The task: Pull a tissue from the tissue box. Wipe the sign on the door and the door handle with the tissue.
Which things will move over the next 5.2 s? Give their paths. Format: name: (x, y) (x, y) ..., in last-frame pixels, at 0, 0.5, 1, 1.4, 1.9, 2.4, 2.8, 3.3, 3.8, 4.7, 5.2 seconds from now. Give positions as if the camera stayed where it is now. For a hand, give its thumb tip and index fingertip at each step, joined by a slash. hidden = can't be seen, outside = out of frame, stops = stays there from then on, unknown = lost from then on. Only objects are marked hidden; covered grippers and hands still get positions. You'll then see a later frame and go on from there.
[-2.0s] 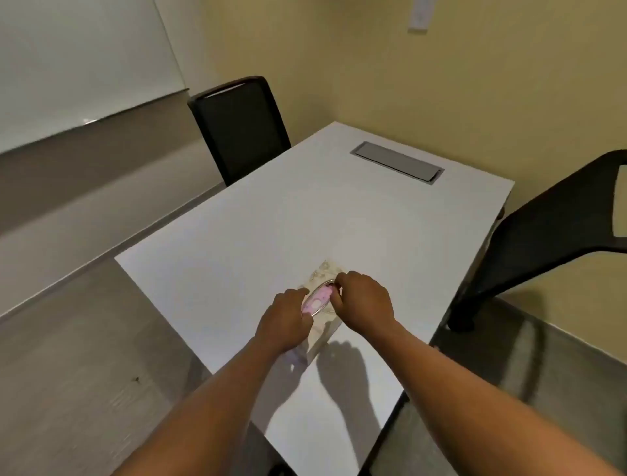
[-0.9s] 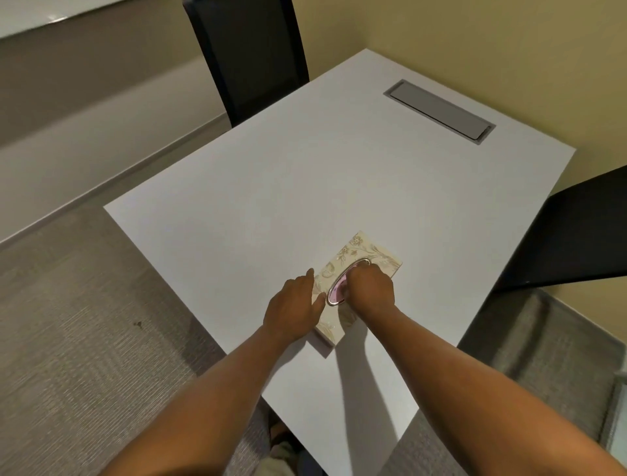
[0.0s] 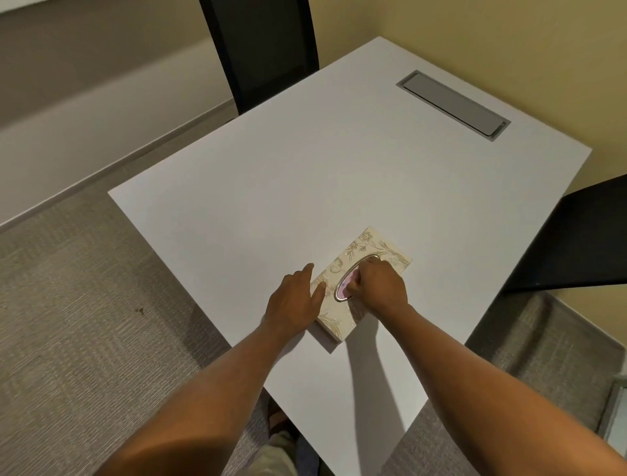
white tissue: hidden hidden hidden hidden hidden (364, 273) (381, 274) (539, 398) outside hidden hidden
left hand: (321, 283)/(309, 263) (314, 285)/(301, 266) (309, 283)/(298, 264) (321, 287)/(311, 263) (314, 295)/(306, 270) (334, 293)/(329, 269) (354, 293)/(349, 270) (459, 367)/(463, 356) outside unknown
right hand: (353, 285)/(363, 285) (364, 284)/(361, 281) (354, 277)/(360, 284) (356, 282)/(363, 284) (358, 281)/(360, 285) (375, 273)/(377, 275) (402, 263)/(401, 266) (604, 397)/(582, 381) outside unknown

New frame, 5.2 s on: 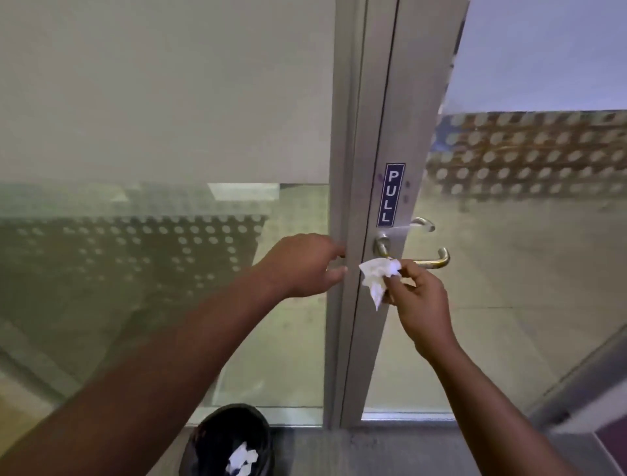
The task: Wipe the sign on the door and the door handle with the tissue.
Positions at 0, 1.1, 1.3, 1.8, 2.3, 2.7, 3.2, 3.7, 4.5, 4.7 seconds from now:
white tissue: (377, 277) (408, 205) (411, 195) (411, 176) (400, 189) (400, 203) (395, 190) (410, 177) (387, 174) (383, 179)
left hand: (345, 266)/(345, 251) (366, 193)/(394, 148) stops
right hand: (388, 272)/(379, 267) (412, 202)/(419, 186) (416, 202)/(419, 187) (414, 187)/(419, 176) (406, 198)/(408, 187) (403, 212)/(405, 203) (397, 197)/(403, 190) (414, 188)/(415, 180) (387, 181)/(388, 171) (384, 190)/(387, 177)

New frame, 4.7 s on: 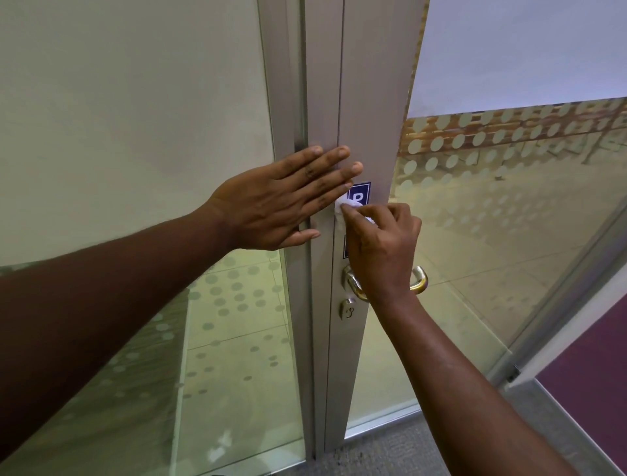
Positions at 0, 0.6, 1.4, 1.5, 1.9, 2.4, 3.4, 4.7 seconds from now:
white tissue: (346, 205) (365, 209) (367, 219) (366, 230) (375, 217) (373, 199) (362, 217) (374, 200)
right hand: (348, 218)/(350, 201) (369, 217)/(371, 205) (368, 225)/(372, 212) (367, 232)/(371, 220) (373, 230)/(377, 217) (374, 207)/(377, 195) (365, 224)/(368, 208) (381, 208)/(377, 195)

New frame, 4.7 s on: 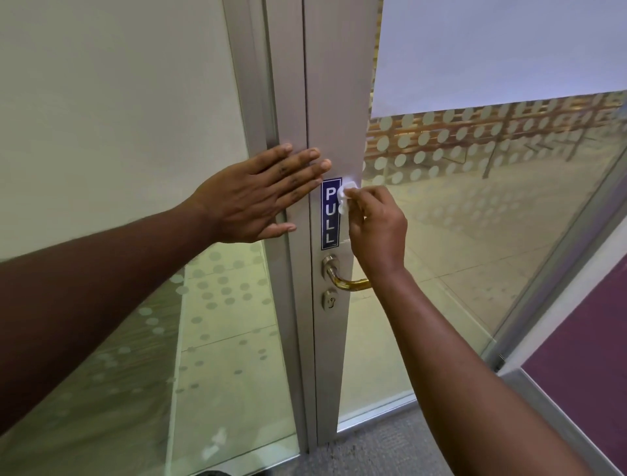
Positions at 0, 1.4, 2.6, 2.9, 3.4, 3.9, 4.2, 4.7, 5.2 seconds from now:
white tissue: (346, 193) (395, 268) (390, 273) (394, 267) (389, 270) (360, 287) (342, 274) (330, 275) (326, 268)
left hand: (302, 225)/(325, 166) (326, 249)/(345, 197) stops
right hand: (352, 201)/(349, 189) (402, 269)/(390, 268) (390, 276)/(387, 270) (400, 269)/(387, 266) (400, 272)/(385, 270) (368, 289)/(365, 293) (351, 283)/(343, 277) (347, 284)/(332, 276) (336, 280)/(322, 264)

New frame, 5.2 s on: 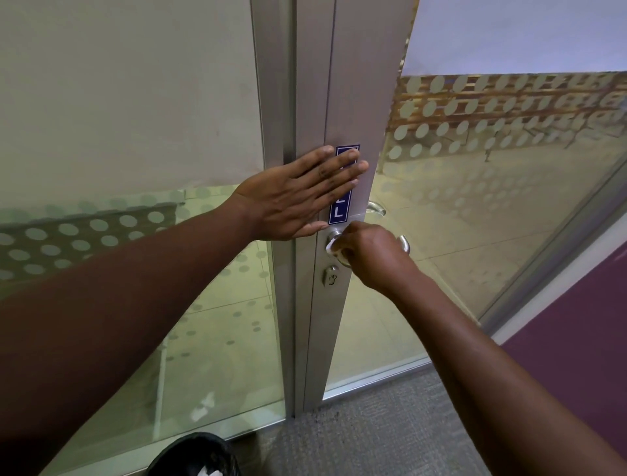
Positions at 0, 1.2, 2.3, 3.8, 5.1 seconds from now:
white tissue: (332, 244) (340, 278) hidden (404, 251) (275, 346)
left hand: (333, 226)/(360, 172) (334, 224)/(361, 171) (334, 225)/(361, 172) (334, 224)/(361, 172) (236, 334)/(237, 310)
right hand: (343, 257)/(328, 240) (342, 284)/(334, 275) (375, 256)/(361, 259) (404, 249)/(401, 250) (284, 337)/(279, 328)

